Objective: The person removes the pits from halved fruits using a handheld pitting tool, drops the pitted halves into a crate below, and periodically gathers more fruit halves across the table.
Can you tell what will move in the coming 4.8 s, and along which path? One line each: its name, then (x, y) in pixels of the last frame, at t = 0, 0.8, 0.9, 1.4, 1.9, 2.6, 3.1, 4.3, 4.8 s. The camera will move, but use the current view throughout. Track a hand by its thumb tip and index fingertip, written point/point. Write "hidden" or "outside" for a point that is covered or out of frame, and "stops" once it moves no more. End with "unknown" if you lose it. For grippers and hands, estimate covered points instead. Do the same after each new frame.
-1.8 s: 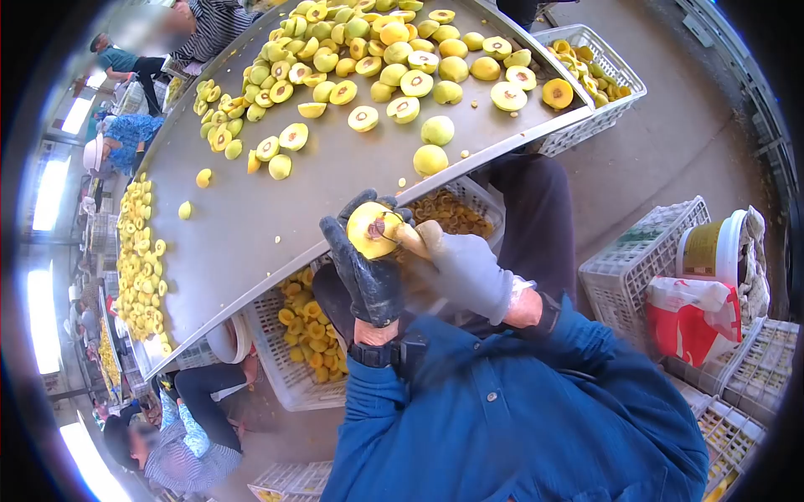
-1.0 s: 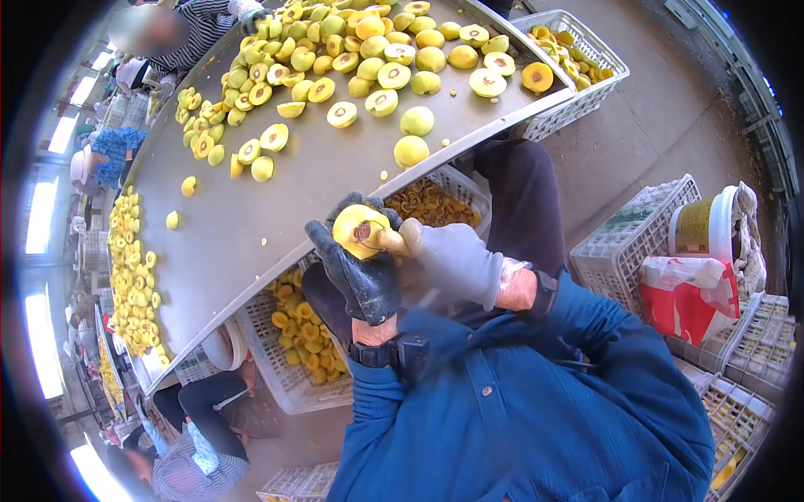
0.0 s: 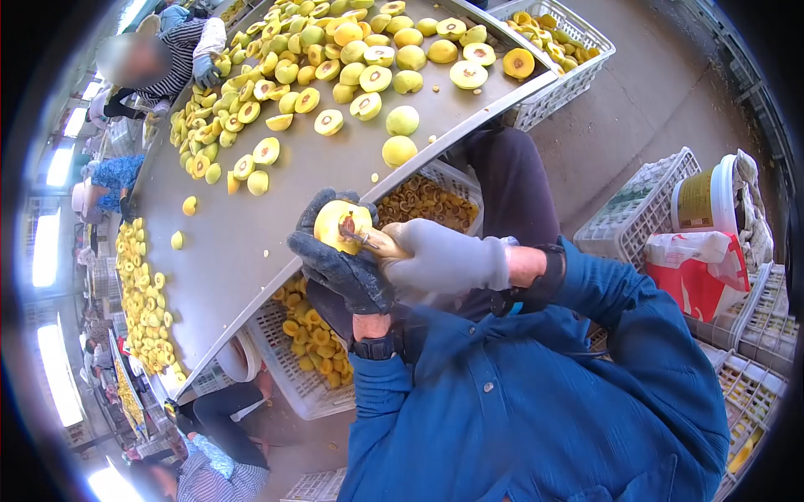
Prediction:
wooden-handled pitting tool: (376, 240) (378, 254) (367, 261) (426, 238) (435, 231) (364, 209) (361, 247) (389, 238) (394, 252)
yellow peach half: (342, 227) (356, 232) (347, 235) (282, 326) hidden hidden hidden hidden hidden
yellow peach half: (328, 122) (328, 122) (328, 122) (328, 122) (328, 120) (325, 219) (331, 241) (365, 226) (365, 238)
left hand: (287, 241)/(325, 199) (303, 238)/(355, 204) (296, 244)/(341, 209) (258, 332)/(271, 318) (338, 124)/(315, 108) (298, 229)/(311, 203) (296, 237)/(328, 217) (329, 211)/(358, 197) (318, 227)/(356, 196)
right hand: (384, 269)/(383, 259) (393, 283)/(392, 298) (372, 287)/(372, 294) (428, 249)/(436, 236) (437, 242)/(445, 231) (356, 230)/(359, 223) (382, 265)/(384, 248) (404, 257)/(406, 240) (402, 282)/(399, 282)

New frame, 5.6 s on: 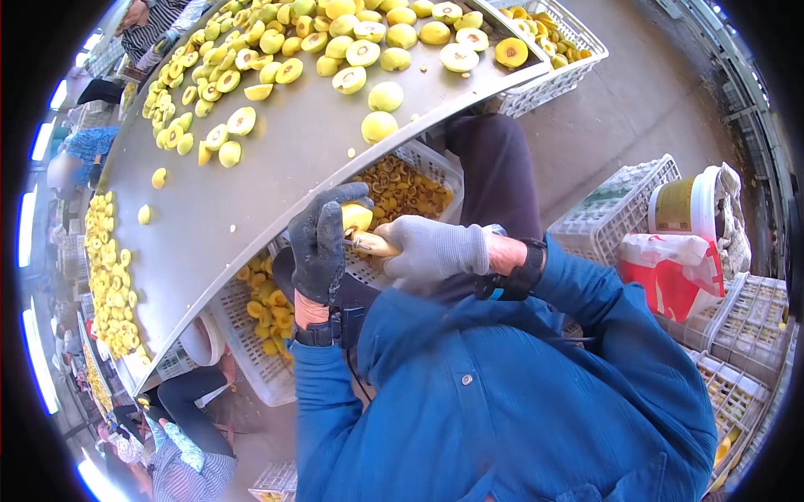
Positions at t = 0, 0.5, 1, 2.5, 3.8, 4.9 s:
wooden-handled pitting tool: (371, 243) (355, 238) (373, 230) (316, 202) (346, 239) (367, 231)
yellow peach half: (354, 221) (329, 217) (270, 260) hidden hidden hidden
yellow peach half: (241, 120) (241, 120) (241, 120) (277, 215) (317, 222) (284, 263)
left hand: (319, 204)/(347, 185) (275, 219)/(332, 196) (251, 270)/(264, 239) (250, 215)/(250, 191) (275, 213)/(297, 180) (290, 275)/(276, 263)
right hand: (385, 275)/(380, 270) (364, 249)/(369, 235) (379, 239)/(374, 225) (324, 220)/(308, 197) (355, 264)/(359, 256) (373, 241)/(374, 230)

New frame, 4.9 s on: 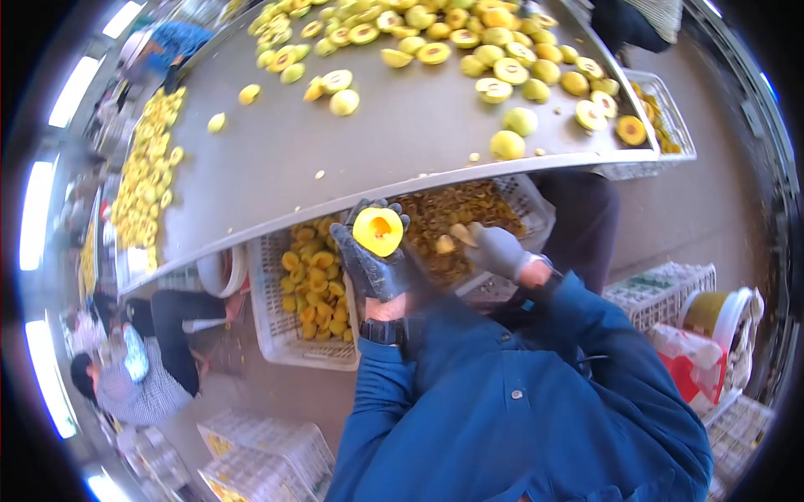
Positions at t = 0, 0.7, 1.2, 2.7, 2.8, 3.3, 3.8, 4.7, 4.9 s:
wooden-handled pitting tool: (462, 235) (402, 281) (425, 279) (467, 194) (471, 201) (485, 215) (502, 227) (502, 236) (497, 239)
yellow peach half: (378, 231) (368, 261) (406, 246) hidden hidden hidden hidden hidden hidden
yellow peach half: (344, 102) (344, 102) (344, 102) (428, 164) (455, 178) (485, 192) (503, 200) (347, 243) hidden
left hand: (381, 246)/(372, 228) (311, 250)/(365, 223) (345, 230)/(395, 209) (429, 149)/(422, 139) (460, 164)/(444, 148) (471, 171)/(467, 154) (472, 154)/(502, 157) (315, 237)/(332, 218) (294, 216)/(279, 207)
right hand: (465, 246)/(468, 236) (409, 300)/(416, 291) (432, 301)/(421, 289) (471, 221)/(478, 198) (471, 230)/(485, 205) (485, 244)/(499, 230) (498, 263)/(490, 261) (502, 247)/(512, 238) (500, 251)/(508, 244)

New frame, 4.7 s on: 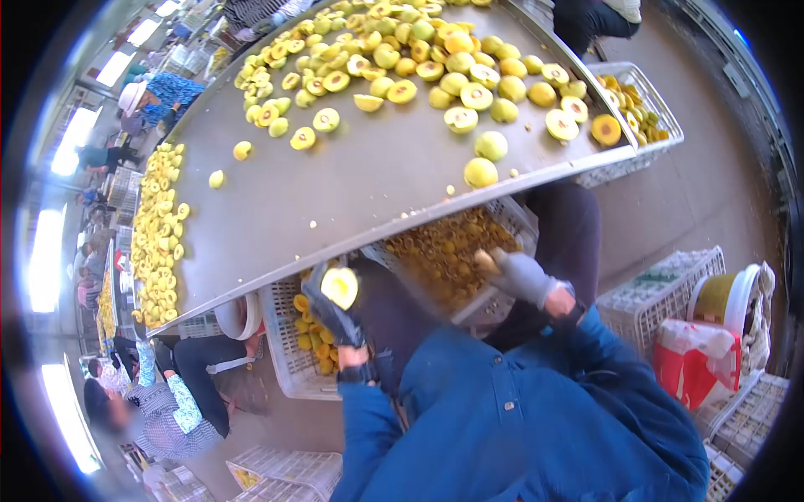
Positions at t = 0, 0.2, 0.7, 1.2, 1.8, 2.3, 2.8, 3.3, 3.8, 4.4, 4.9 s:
wooden-handled pitting tool: (486, 262) (483, 265) (478, 265) (464, 191) (471, 220) (446, 267) (446, 271) (453, 288) (456, 291) (454, 265) (477, 265)
yellow peach half: (325, 120) (325, 120) (332, 126) (421, 213) (434, 227) (410, 253) (415, 254) (425, 262) (436, 263) (373, 261) hidden
left hand: (310, 285)/(324, 266) (292, 266)/(279, 259) (343, 123)/(333, 112) (433, 227)/(410, 177) (444, 231)/(413, 191) (427, 243)/(406, 215) (403, 242)/(411, 223) (419, 259)/(424, 228) (418, 251)/(444, 240) (354, 277)/(353, 255) (272, 198)/(262, 190)
right hand: (487, 273)/(497, 263) (486, 277)/(495, 268) (482, 274)/(489, 268) (453, 208)/(451, 199) (463, 235)/(452, 241) (447, 290)/(465, 274) (446, 298)/(457, 280) (456, 310)/(453, 310) (457, 319)/(457, 317) (461, 284)/(462, 271) (476, 278)/(484, 267)

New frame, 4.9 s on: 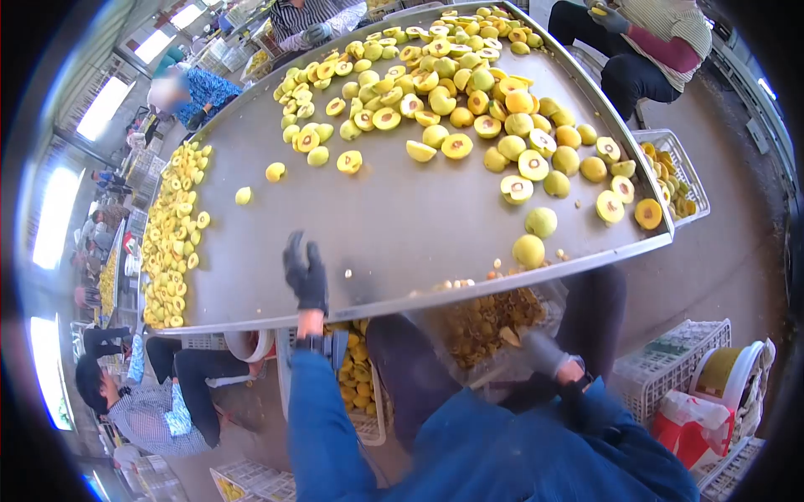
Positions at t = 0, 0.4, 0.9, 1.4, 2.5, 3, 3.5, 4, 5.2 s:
wooden-handled pitting tool: (509, 336) (506, 335) (502, 290) (491, 354) (498, 352) (496, 373) (487, 336) (510, 335) (596, 330)
orange-yellow peach half: (349, 162) (358, 161) (468, 308) (471, 346) (492, 334) (507, 374) (428, 326) (351, 369) hidden
left hand: (311, 244)/(300, 232) (366, 165)/(353, 153) (464, 333)/(455, 270) (477, 357)/(462, 326) (455, 308)/(487, 289) (486, 363)/(501, 329) (384, 314)/(417, 290) (344, 368)/(348, 351) (538, 244)/(530, 220)
right hand: (507, 349)/(515, 339) (504, 346)/(513, 340) (487, 310)/(485, 292) (489, 376)/(506, 365) (496, 386)/(491, 383) (499, 396)/(492, 397) (496, 351)/(501, 342) (508, 350)/(513, 339) (592, 332)/(598, 335)

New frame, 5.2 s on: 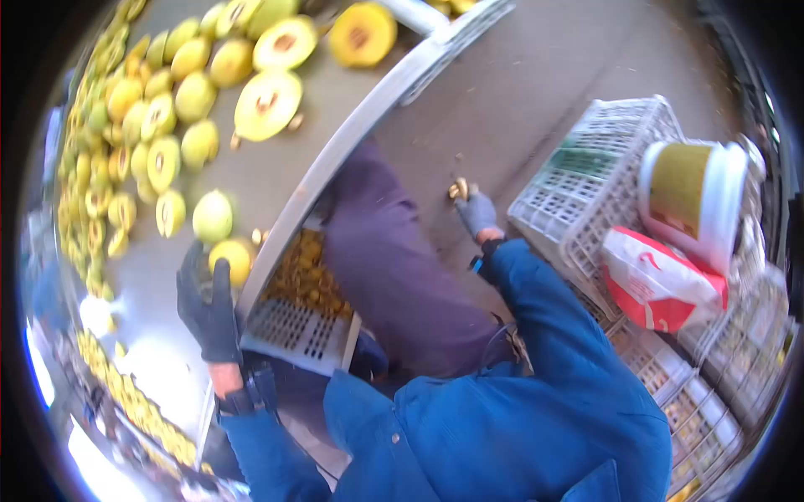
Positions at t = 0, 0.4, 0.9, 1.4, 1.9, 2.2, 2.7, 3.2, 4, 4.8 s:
wooden-handled pitting tool: (461, 188) (439, 222) (358, 348) (241, 438) (243, 425) (252, 446) (259, 471) (254, 424) hidden (291, 335)
yellow peach half: (230, 261) (227, 261) (181, 347) (219, 419) (225, 385) (217, 446) (224, 472) (221, 425) (224, 411) hidden
yellow peach half: (171, 213) (171, 213) (171, 213) (171, 213) (171, 213) (171, 213) (171, 213) (171, 213) (171, 213) (173, 232)
left hand: (222, 262)/(196, 242) (233, 262)/(205, 246) (168, 369)/(166, 333) (237, 440)/(207, 426) (254, 423)/(238, 405) (190, 475)/(188, 426) (195, 496)/(202, 465) (198, 439)/(202, 429) (233, 431)/(229, 420) (170, 231)/(166, 215)
right hand: (457, 195)/(468, 191) (452, 186)/(463, 186) (355, 358)/(354, 326) (262, 445)/(248, 440) (269, 437)/(261, 427) (274, 467)/(270, 456) (269, 487)/(280, 469) (266, 434)/(267, 418) (310, 261)/(316, 255) (290, 361)/(291, 325)

